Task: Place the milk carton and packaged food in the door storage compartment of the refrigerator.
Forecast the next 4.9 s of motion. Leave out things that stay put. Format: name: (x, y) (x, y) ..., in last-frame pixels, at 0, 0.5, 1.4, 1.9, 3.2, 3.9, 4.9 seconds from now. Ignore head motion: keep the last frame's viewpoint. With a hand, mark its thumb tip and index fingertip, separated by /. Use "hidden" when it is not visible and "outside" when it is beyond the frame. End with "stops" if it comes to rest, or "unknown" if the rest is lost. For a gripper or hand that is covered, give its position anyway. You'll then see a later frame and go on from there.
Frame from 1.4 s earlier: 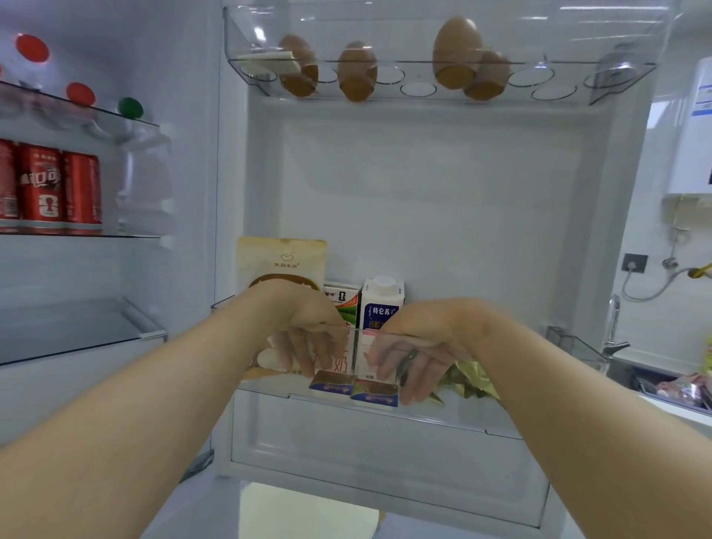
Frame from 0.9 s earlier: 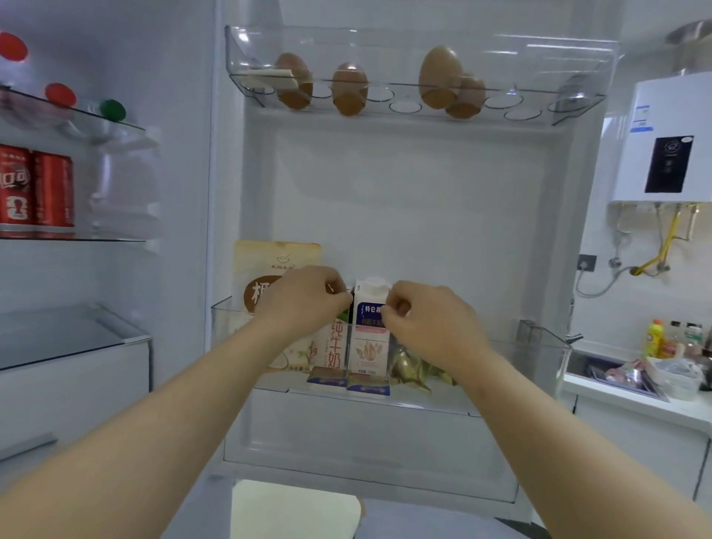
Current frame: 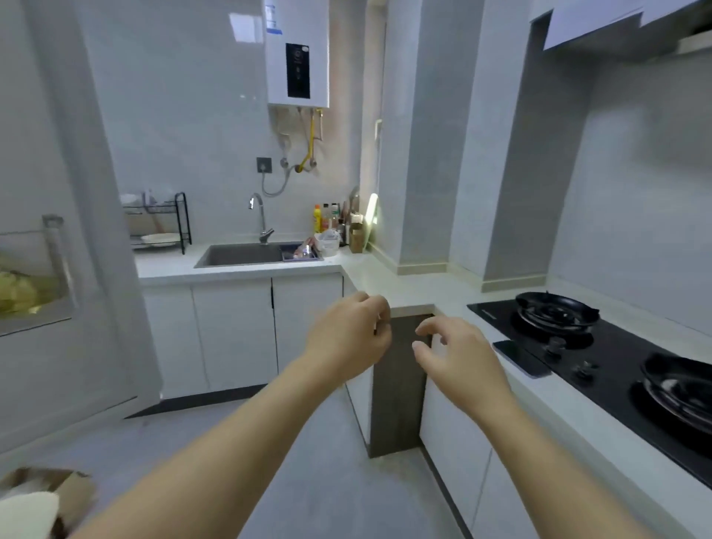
gold and blue butter packet: hidden outside outside outside outside outside (620, 366)
gold and blue butter packet: hidden outside outside outside outside outside (656, 373)
left hand: (390, 316)/(391, 309) (620, 376)/(618, 366) outside outside outside outside (611, 353)/(608, 354)
right hand: (416, 335)/(411, 322) (656, 413)/(646, 402) outside outside outside outside (661, 368)/(658, 365)

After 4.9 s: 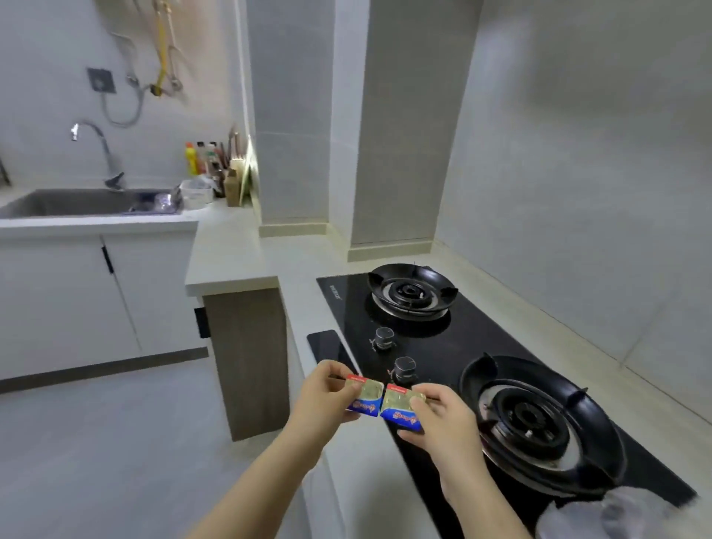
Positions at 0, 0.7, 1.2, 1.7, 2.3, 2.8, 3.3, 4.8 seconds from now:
gold and blue butter packet: (363, 396) outside hidden hidden hidden hidden hidden hidden
gold and blue butter packet: (403, 407) outside hidden hidden hidden hidden hidden hidden
left hand: (355, 377)/(350, 377) outside unknown
right hand: (413, 398)/(409, 394) outside unknown

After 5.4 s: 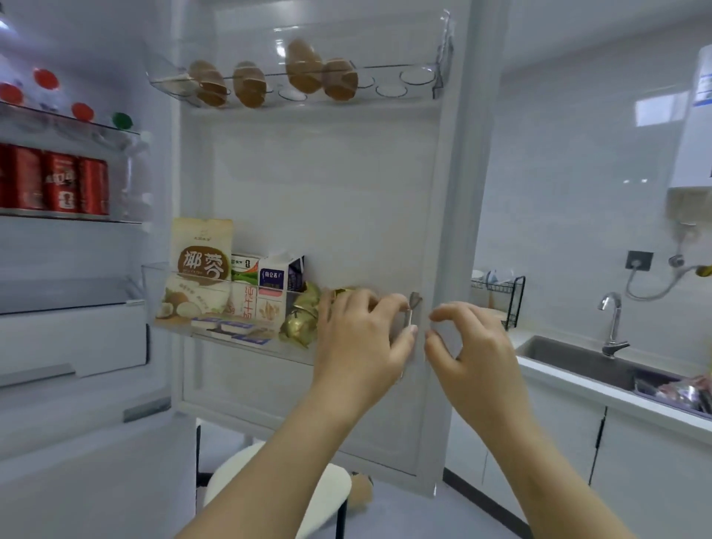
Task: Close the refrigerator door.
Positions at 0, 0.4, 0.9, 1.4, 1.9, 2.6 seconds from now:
white refrigerator door: (323, 206) (309, 226) (110, 215) outside (3, 150) (36, 146)
left hand: (414, 326)/(403, 316) (349, 336)/(303, 312) outside outside outside outside
right hand: (425, 331)/(426, 319) (419, 327)/(434, 316) (180, 391)/(154, 308) outside outside outside

